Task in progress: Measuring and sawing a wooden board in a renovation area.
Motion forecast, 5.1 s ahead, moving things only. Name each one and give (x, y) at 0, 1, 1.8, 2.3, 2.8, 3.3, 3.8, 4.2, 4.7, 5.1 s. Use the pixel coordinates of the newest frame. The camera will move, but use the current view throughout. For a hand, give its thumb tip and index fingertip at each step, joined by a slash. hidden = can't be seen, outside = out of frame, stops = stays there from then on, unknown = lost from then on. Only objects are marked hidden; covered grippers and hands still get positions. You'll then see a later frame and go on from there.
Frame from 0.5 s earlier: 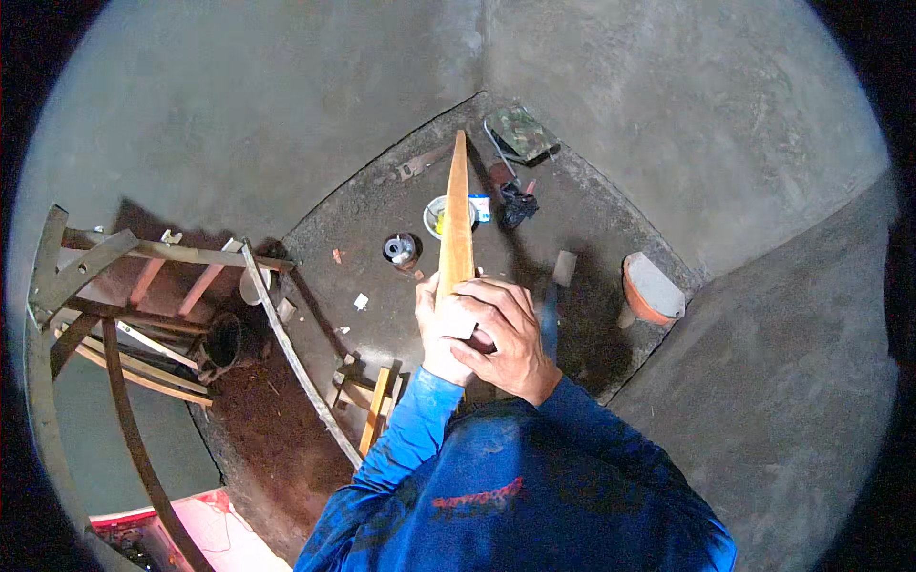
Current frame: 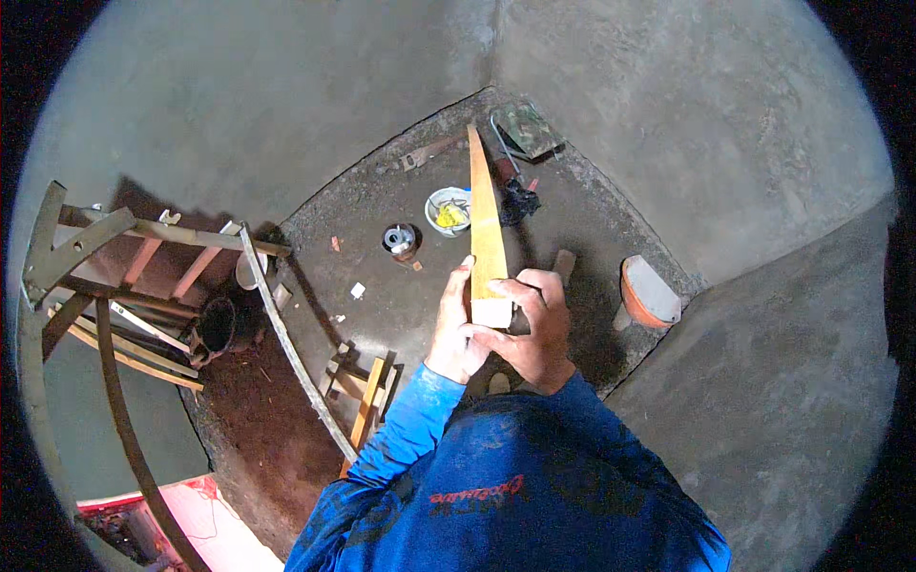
long wooden board: (484, 212) (483, 211) (468, 215) (442, 242) (436, 248) (418, 203) (403, 90) (400, 43) (405, 15) outside
left hand: (459, 266)/(482, 262) (481, 282)/(475, 256) (494, 309)/(470, 261) (438, 293)/(454, 299) (432, 340)/(435, 329) (418, 350)/(418, 315) (415, 372)/(400, 302) (401, 393)/(391, 334) (341, 239)/(315, 190) (423, 194)/(422, 184)
right hand: (472, 332)/(500, 282) (489, 313)/(509, 273) (504, 277)/(496, 286) (446, 360)/(440, 357) (440, 269)/(421, 286) (418, 251)/(405, 263) (396, 240)/(393, 222) (387, 109)/(363, 133) (391, 315)/(409, 301) (463, 308)/(468, 289)

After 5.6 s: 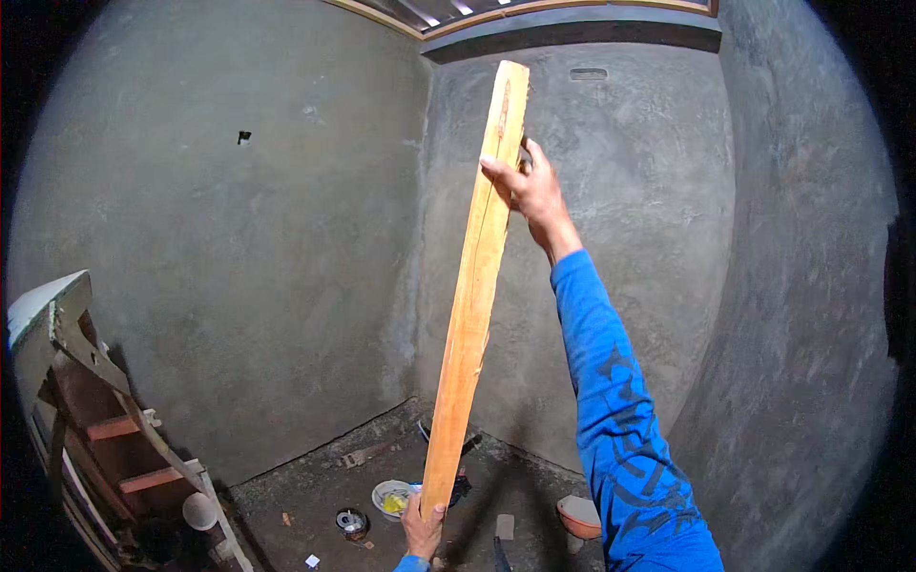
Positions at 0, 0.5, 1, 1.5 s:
long wooden board: (471, 315) (472, 323) (469, 320) (489, 331)
right hand: (493, 159)/(512, 145) (507, 125)/(517, 134) (499, 152)/(512, 138) (556, 115)/(519, 117)

